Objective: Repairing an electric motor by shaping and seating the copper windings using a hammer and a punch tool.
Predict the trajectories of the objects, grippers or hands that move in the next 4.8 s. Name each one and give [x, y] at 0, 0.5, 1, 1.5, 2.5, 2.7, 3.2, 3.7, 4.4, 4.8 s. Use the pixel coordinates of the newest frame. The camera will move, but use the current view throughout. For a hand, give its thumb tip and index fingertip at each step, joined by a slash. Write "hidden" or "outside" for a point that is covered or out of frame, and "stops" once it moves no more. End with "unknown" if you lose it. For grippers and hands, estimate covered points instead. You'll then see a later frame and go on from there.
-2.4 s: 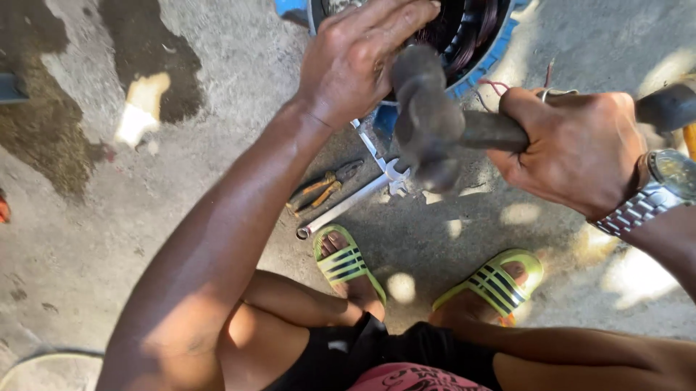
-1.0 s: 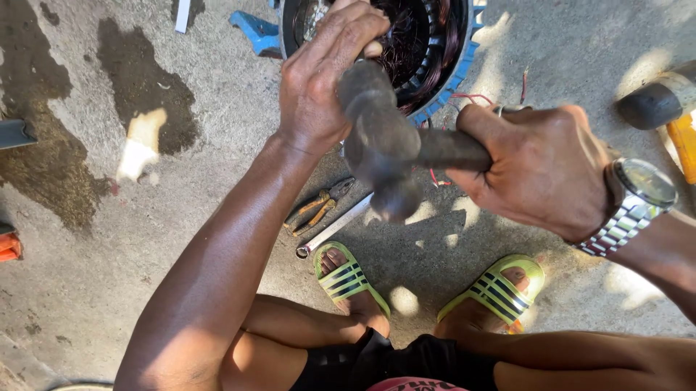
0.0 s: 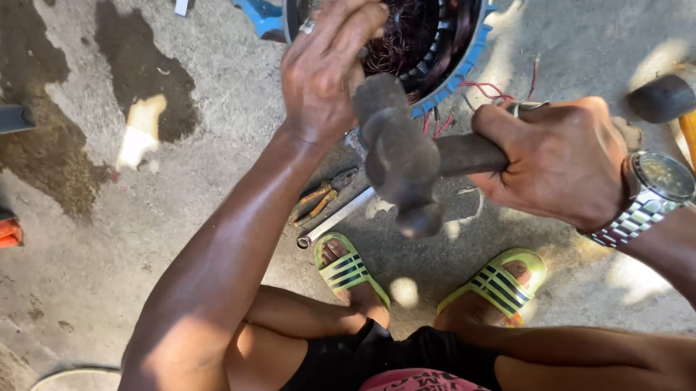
ball-peen hammer: [415, 156] [422, 145] [432, 161] [436, 157] [435, 170] [428, 135] [453, 157] [437, 123] [423, 118] [438, 140]
steel punch (chisel): hidden [343, 44] [377, 51] [377, 53] [389, 66] [391, 64] [395, 60] [387, 52] [388, 40] [388, 33]
left hand: [372, 26]/[388, 11] [375, 19]/[374, 10] [382, 26]/[397, 22] [378, 31]/[398, 25] [382, 48]/[407, 33] [380, 52]/[404, 28] [377, 46]/[409, 25] [373, 41]/[402, 15] [366, 36]/[393, 13] [356, 39]/[378, 16]
right hand: [470, 141]/[496, 127] [471, 151]/[506, 142] [485, 170]/[516, 158] [482, 168]/[519, 160] [474, 147]/[506, 142] [473, 137]/[505, 132] [486, 138]/[511, 133] [475, 117]/[511, 113] [470, 104]/[513, 99] [474, 112]/[516, 106]

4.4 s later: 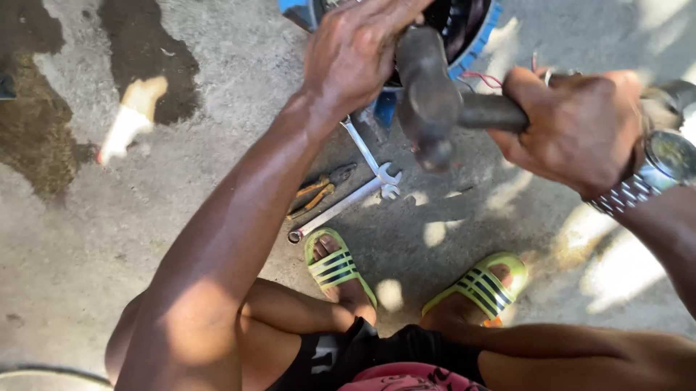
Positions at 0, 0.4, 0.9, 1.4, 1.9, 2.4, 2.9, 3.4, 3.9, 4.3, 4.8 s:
ball-peen hammer: [440, 105] [454, 126] [440, 169] [479, 139] [534, 83] [536, 77] [573, 9] [572, 155] [565, 150] [572, 150] [575, 148]
steel punch (chisel): [418, 24] [417, 18] [410, 17] [398, 33] [440, 47] [431, 80] [432, 57] [419, 29] [417, 54] [408, 35] [403, 29]
blue motor stator housing with copper windings: [408, 9] [408, 9] [408, 9] outside [401, 10] [423, 14] [416, 19] outside stops
left hand: [397, 18]/outside [384, 21]/outside [387, 15]/outside [411, 29]/[398, 27] [437, 40]/[432, 35] [408, 56]/[440, 56] [433, 65]/[451, 59] [415, 24]/[425, 21] [391, 43]/[412, 42] [409, 52]/[427, 38] [397, 59]/[426, 37]
right hand: [488, 96]/[528, 93] [492, 101]/[533, 99] [499, 145]/[515, 135] [509, 142]/[546, 148] [541, 116]/[570, 122] [540, 114]/[566, 120] [573, 88]/[579, 73] [547, 188]/[564, 199] [538, 190]/[541, 190] [542, 191]/[545, 197] [542, 192]/[545, 198]

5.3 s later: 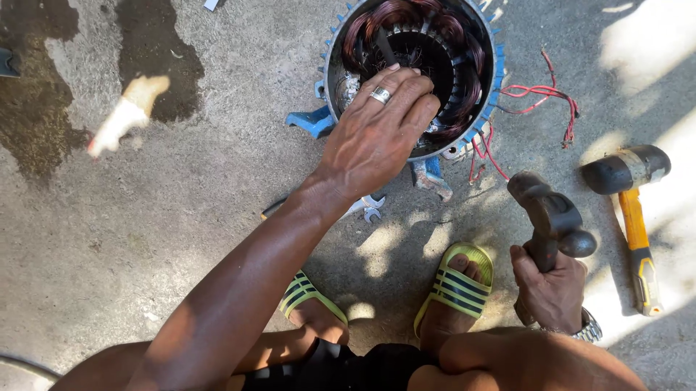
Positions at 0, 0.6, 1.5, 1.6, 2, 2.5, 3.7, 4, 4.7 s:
ball-peen hammer: [552, 217] [553, 218] [550, 217] [548, 217] [553, 218] [561, 227] [499, 229] [477, 201] [468, 192]
left hand: [423, 118]/[435, 102] [419, 121]/[437, 112] [412, 110]/[427, 94] [398, 111]/[425, 97] [395, 116]/[425, 100] [404, 112]/[429, 93] stops
right hand: [518, 253]/[519, 263] [518, 254]/[518, 264] [514, 255]/[515, 261] [513, 255]/[514, 262] [514, 255]/[516, 263] [514, 254]/[512, 250] [468, 209]/[476, 202] [473, 204]/[467, 197] [448, 206]/[457, 196]

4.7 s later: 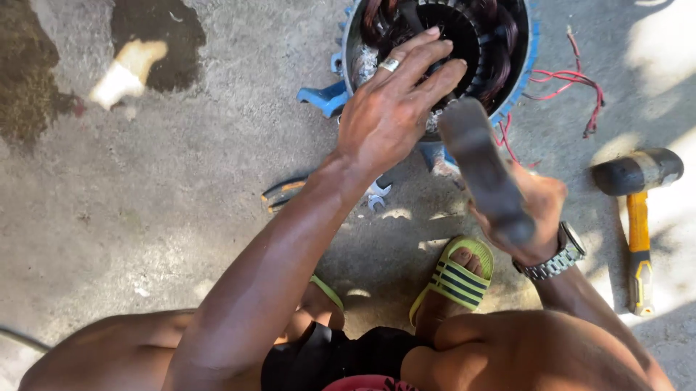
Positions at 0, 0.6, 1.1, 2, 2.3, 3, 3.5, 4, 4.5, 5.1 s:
ball-peen hammer: [486, 174] [485, 146] [526, 234] [478, 203] [496, 185] [521, 229] [509, 225] [472, 153] [509, 228] [515, 215]
steel punch (chisel): [415, 22] [413, 6] [442, 87] [437, 81] [425, 68] [426, 70] [427, 69] [412, 11] [445, 82] [444, 75]
left hand: [433, 83]/[463, 56] [427, 78]/[457, 53] [428, 69]/[459, 45] [420, 62]/[451, 35] [418, 52]/[445, 33] [426, 73]/[449, 60] [430, 74]/[448, 58] [423, 76]/[452, 59] [421, 68]/[455, 49] [424, 67]/[456, 44]
right hand: [464, 188]/[474, 177] [489, 191]/[494, 168] [526, 187]/[521, 183] [470, 186]/[480, 178] [486, 200]/[490, 183] [500, 247]/[503, 251] [488, 240]/[495, 247] [471, 195]/[473, 173] [474, 200]/[489, 195] [464, 155]/[484, 159]

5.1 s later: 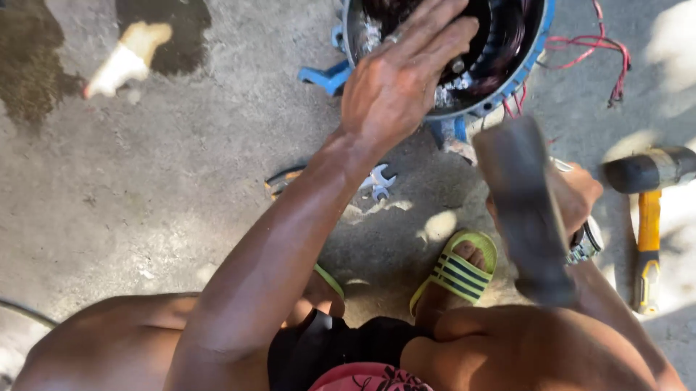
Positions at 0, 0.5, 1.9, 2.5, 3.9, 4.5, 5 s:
ball-peen hammer: [525, 210] [477, 124] [561, 226] [549, 217] [494, 167] [492, 165] [469, 138]
steel punch (chisel): [457, 65] hidden outside outside [439, 63] [445, 63] outside
left hand: [437, 57]/[470, 33] [434, 63]/[463, 27] [431, 48]/[456, 31] [415, 51]/[445, 33] [426, 57]/[450, 20] [428, 55]/[452, 23] [433, 53]/[449, 13]
right hand: [474, 149]/[495, 153] [482, 175]/[491, 165] [527, 240]/[525, 243] [517, 236]/[519, 231] [474, 183]/[497, 163] [479, 180]/[496, 157] [478, 167]/[501, 157]

